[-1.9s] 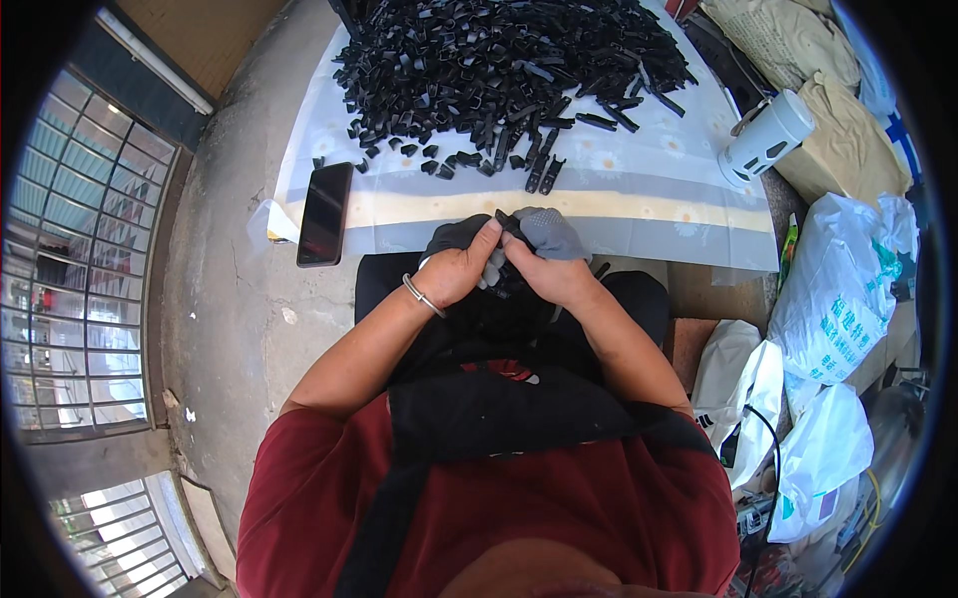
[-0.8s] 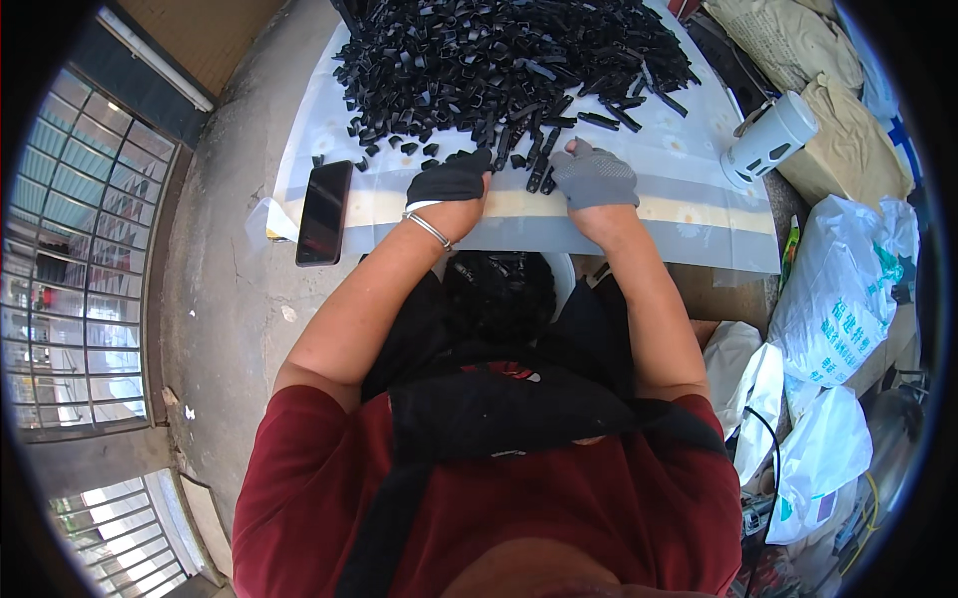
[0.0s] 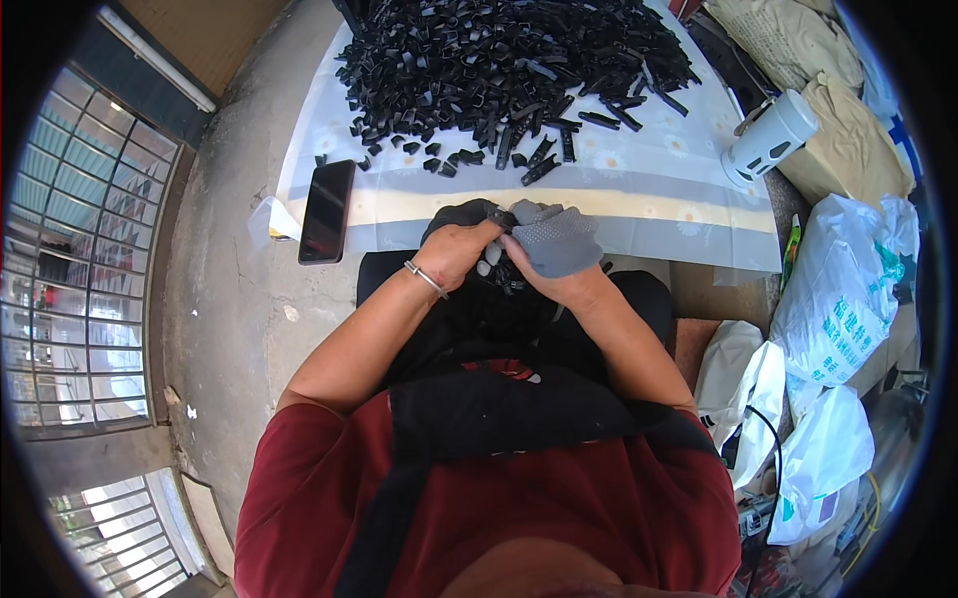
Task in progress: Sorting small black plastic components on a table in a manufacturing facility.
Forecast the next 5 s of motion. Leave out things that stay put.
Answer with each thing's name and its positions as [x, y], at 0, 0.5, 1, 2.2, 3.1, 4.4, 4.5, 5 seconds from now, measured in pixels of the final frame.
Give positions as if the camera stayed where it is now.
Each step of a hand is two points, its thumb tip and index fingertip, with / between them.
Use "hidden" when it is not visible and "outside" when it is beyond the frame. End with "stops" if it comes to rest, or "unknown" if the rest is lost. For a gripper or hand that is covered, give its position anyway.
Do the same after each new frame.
long black plastic strip: [504, 220] [512, 228] [500, 242] hidden hidden hidden hidden hidden
long black plastic strip: [539, 170] [539, 170] [539, 170] [508, 218] [500, 232] hidden hidden hidden
long black plastic strip: [540, 151] [540, 151] [540, 151] [540, 151] [540, 151] [531, 166] [523, 170] [493, 245]
left hand: [493, 226]/[495, 232] [481, 204]/[490, 231] [490, 231]/[489, 236] [495, 224]/[506, 227] [484, 212]/[489, 227] [461, 157]/[466, 146] [463, 163]/[466, 151] [497, 252]/[487, 251]
right hand: [506, 235]/[518, 218] [522, 240]/[531, 232] [500, 255]/[500, 239] [511, 230]/[521, 217] [508, 242]/[518, 232] [549, 160]/[547, 150] [546, 170]/[544, 158] [500, 257]/[500, 231]

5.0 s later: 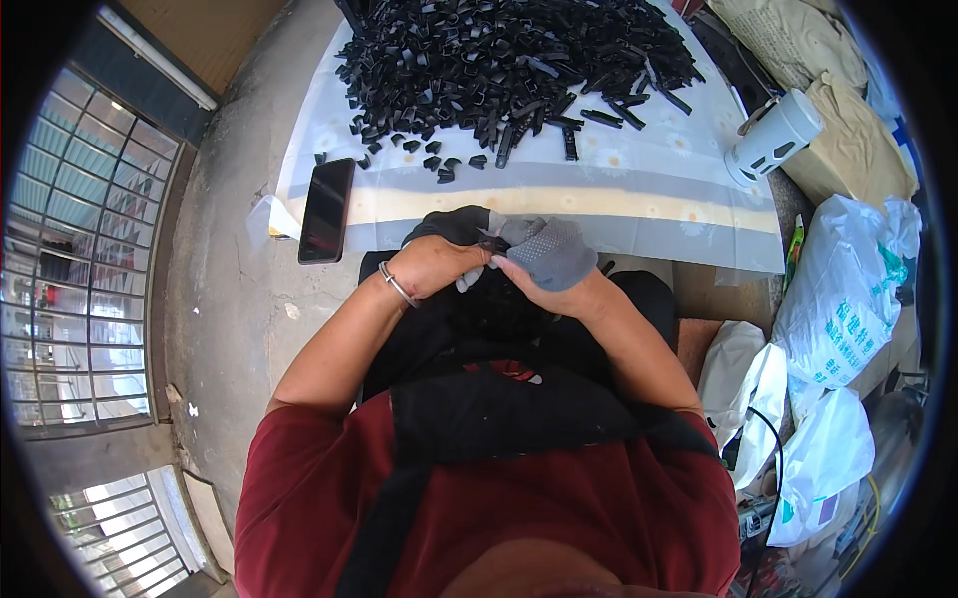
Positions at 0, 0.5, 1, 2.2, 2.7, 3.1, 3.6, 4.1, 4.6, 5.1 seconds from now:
long black plastic strip: [504, 147] [504, 147] [504, 147] [512, 140] [516, 196] [506, 246] [495, 241] [492, 244] [499, 262] [491, 258]
small black plastic cap: [477, 161] [477, 161] [477, 161] hidden [484, 217] [487, 258] hidden hidden hidden hidden
left hand: [499, 250]/[490, 250] [475, 216]/[483, 236] [481, 217]/[482, 241] [470, 178]/[475, 175] [481, 220]/[475, 207] [483, 258]/[479, 252] [479, 234]/[486, 252] [483, 231]/[487, 235] [465, 222]/[474, 242] [476, 229]/[476, 248]
right hand: [502, 256]/[502, 230] [510, 258]/[517, 240] [516, 261]/[521, 245] [515, 160]/[516, 151] [519, 209]/[516, 184] [506, 258]/[499, 226] [489, 253]/[499, 231] [494, 259]/[497, 230] [502, 274]/[504, 243] [501, 264]/[498, 275]

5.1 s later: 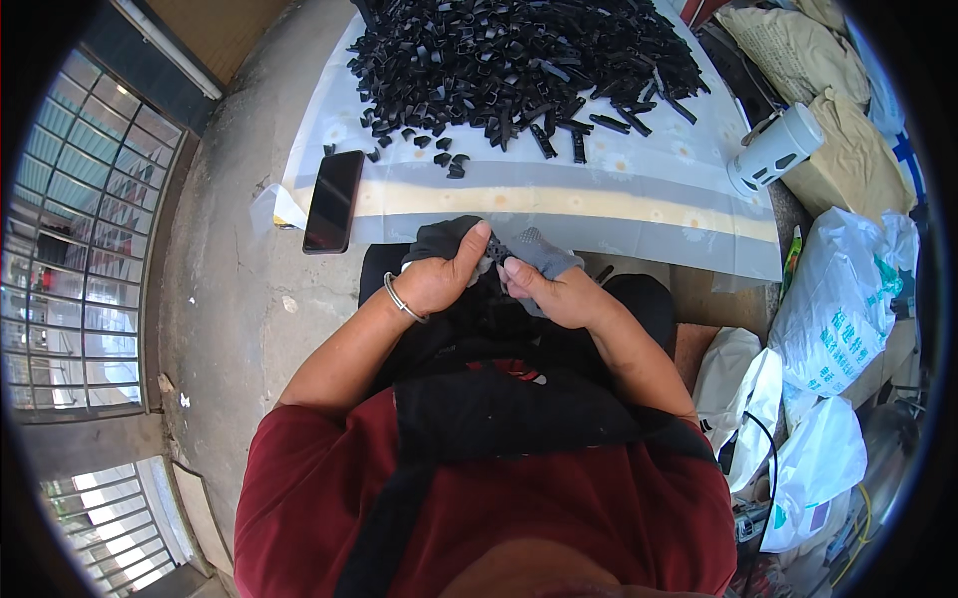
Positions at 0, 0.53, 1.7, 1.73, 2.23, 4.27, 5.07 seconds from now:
long black plastic strip: [578, 147] [578, 147] [578, 147] [578, 147] hidden [567, 143] [517, 214]
left hand: [485, 226]/[483, 245] [484, 220]/[488, 240] [477, 190]/[484, 205] [482, 197]/[474, 205] [452, 180]/[452, 166] [464, 178]/[456, 172] [456, 188]/[460, 178]
right hand: [509, 261]/[503, 272] [514, 259]/[509, 277] [501, 279]/[508, 264] [501, 283]/[508, 267] [532, 163]/[538, 158] [546, 192]/[556, 183] [524, 225]/[527, 214]

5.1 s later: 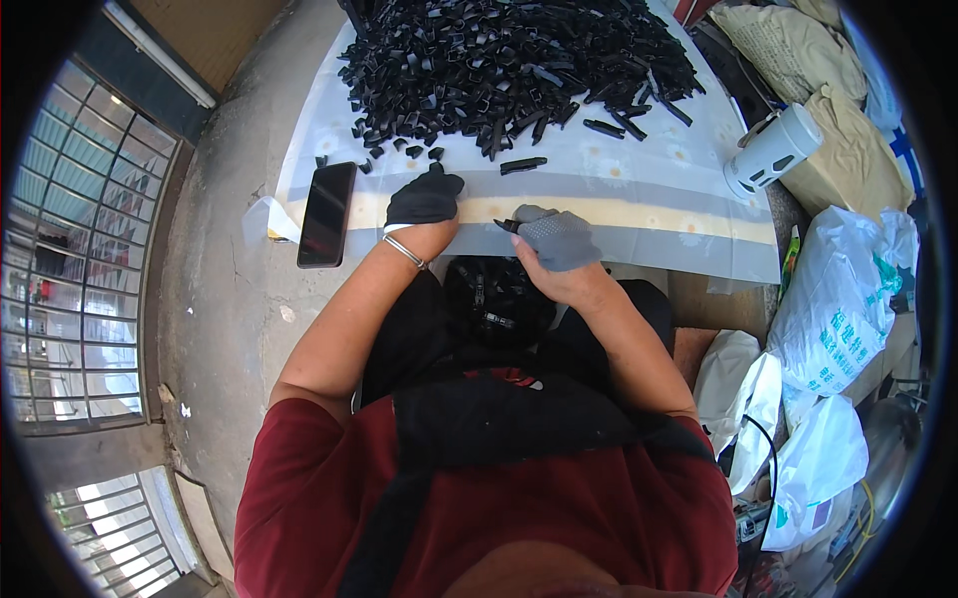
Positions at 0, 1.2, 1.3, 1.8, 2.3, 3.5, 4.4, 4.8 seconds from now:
long black plastic strip: [509, 226] [492, 252] [490, 255] hidden hidden hidden hidden hidden
long black plastic strip: [522, 164] [522, 164] [522, 164] [508, 186] [496, 203] [491, 253] hidden hidden
left hand: [448, 198]/[452, 187] [472, 232]/[476, 253] [479, 233]/[480, 246] [437, 171]/[440, 157] [460, 211]/[457, 206] [466, 225]/[470, 245] [419, 163]/[425, 150] [415, 171]/[410, 165]
right hand: [517, 235]/[520, 224] [503, 265]/[502, 242] [496, 269]/[495, 246] [501, 170]/[517, 169] [507, 219]/[509, 202] [507, 261]/[510, 238] [511, 141]/[502, 132] [560, 148]/[549, 144]

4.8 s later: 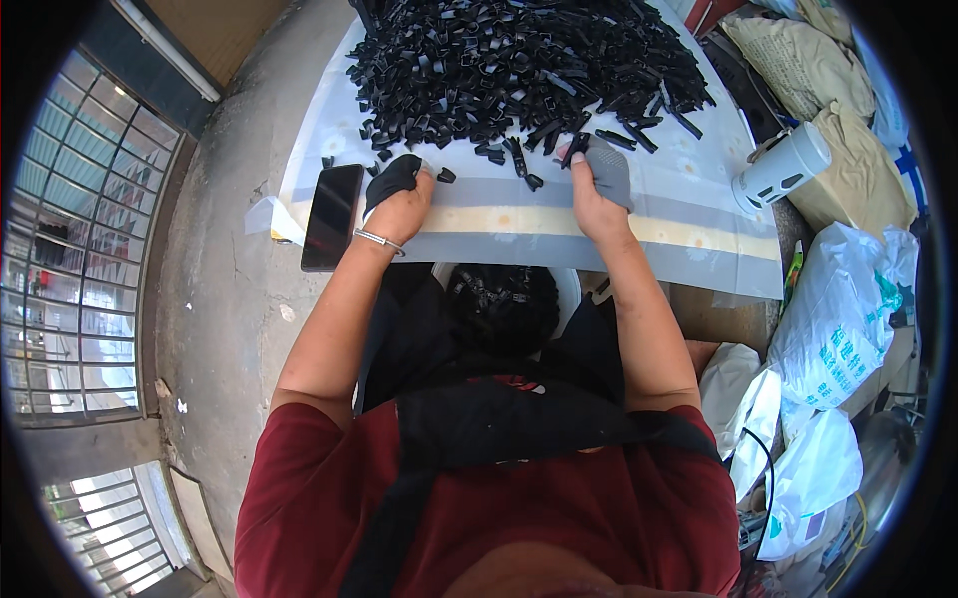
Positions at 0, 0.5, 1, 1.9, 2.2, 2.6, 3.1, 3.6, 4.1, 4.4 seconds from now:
long black plastic strip: [575, 148] [497, 277] [502, 259] hidden hidden hidden hidden hidden hidden hidden
long black plastic strip: [516, 155] [516, 155] [516, 155] [519, 155] [517, 188] [513, 245] [519, 249] [509, 254] hidden hidden
small black plastic cap: [533, 181] [533, 181] [533, 181] [526, 206] [524, 213] [499, 247] [495, 239] hidden hidden hidden
left hand: [424, 175]/[419, 169] [496, 277]/[500, 252] [476, 237]/[486, 248] [526, 192]/[528, 185] [521, 212]/[514, 194] [513, 255]/[500, 243] [487, 224]/[492, 248] [491, 270]/[498, 228] [515, 200]/[505, 185] [527, 184]/[526, 174]
right hand: [572, 158]/[562, 154] [500, 287]/[497, 258] [515, 271]/[520, 250] [545, 167]/[528, 155] [530, 166]/[523, 155] [522, 255]/[520, 236] [524, 262]/[532, 247] [509, 269]/[508, 249] [550, 158]/[555, 146] [554, 157]/[562, 152]

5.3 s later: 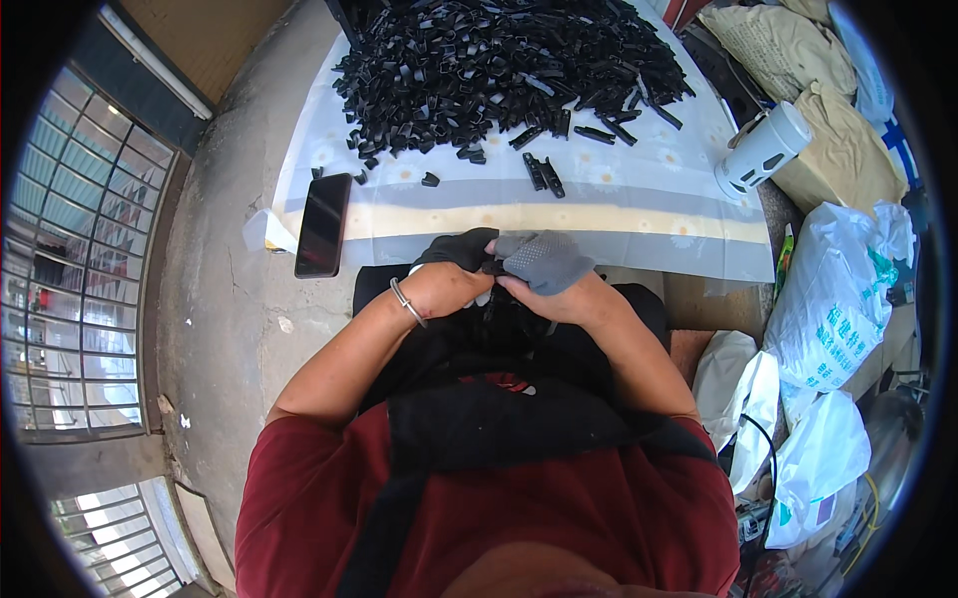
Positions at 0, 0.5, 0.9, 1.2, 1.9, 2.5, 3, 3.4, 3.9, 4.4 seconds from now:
long black plastic strip: [552, 178] [552, 178] [552, 178] [552, 178] [546, 195] [497, 244] [498, 250] [493, 259] hidden hidden
long black plastic strip: [534, 170] [534, 170] [534, 170] [534, 170] [534, 170] [534, 170] [534, 170] [534, 170] [527, 163] [582, 127]
small black plastic cap: [430, 179] [430, 179] [430, 179] [430, 179] [427, 184] [488, 242] [480, 241] hidden hidden hidden
left hand: [497, 265]/[507, 241] [481, 261]/[480, 258] [479, 238]/[482, 258] [476, 252]/[464, 249] [432, 192]/[421, 174] [491, 248]/[492, 247] [471, 226]/[471, 246] [486, 241]/[482, 255] [463, 157]/[458, 137] [451, 170]/[442, 157]
right hand: [505, 276]/[496, 249] [493, 272]/[503, 256] [503, 272]/[506, 259] [504, 272]/[506, 257] [548, 211]/[550, 201] [497, 263]/[502, 243] [511, 268]/[521, 259] [494, 273]/[498, 258] [525, 173]/[542, 171] [583, 110]/[590, 109]

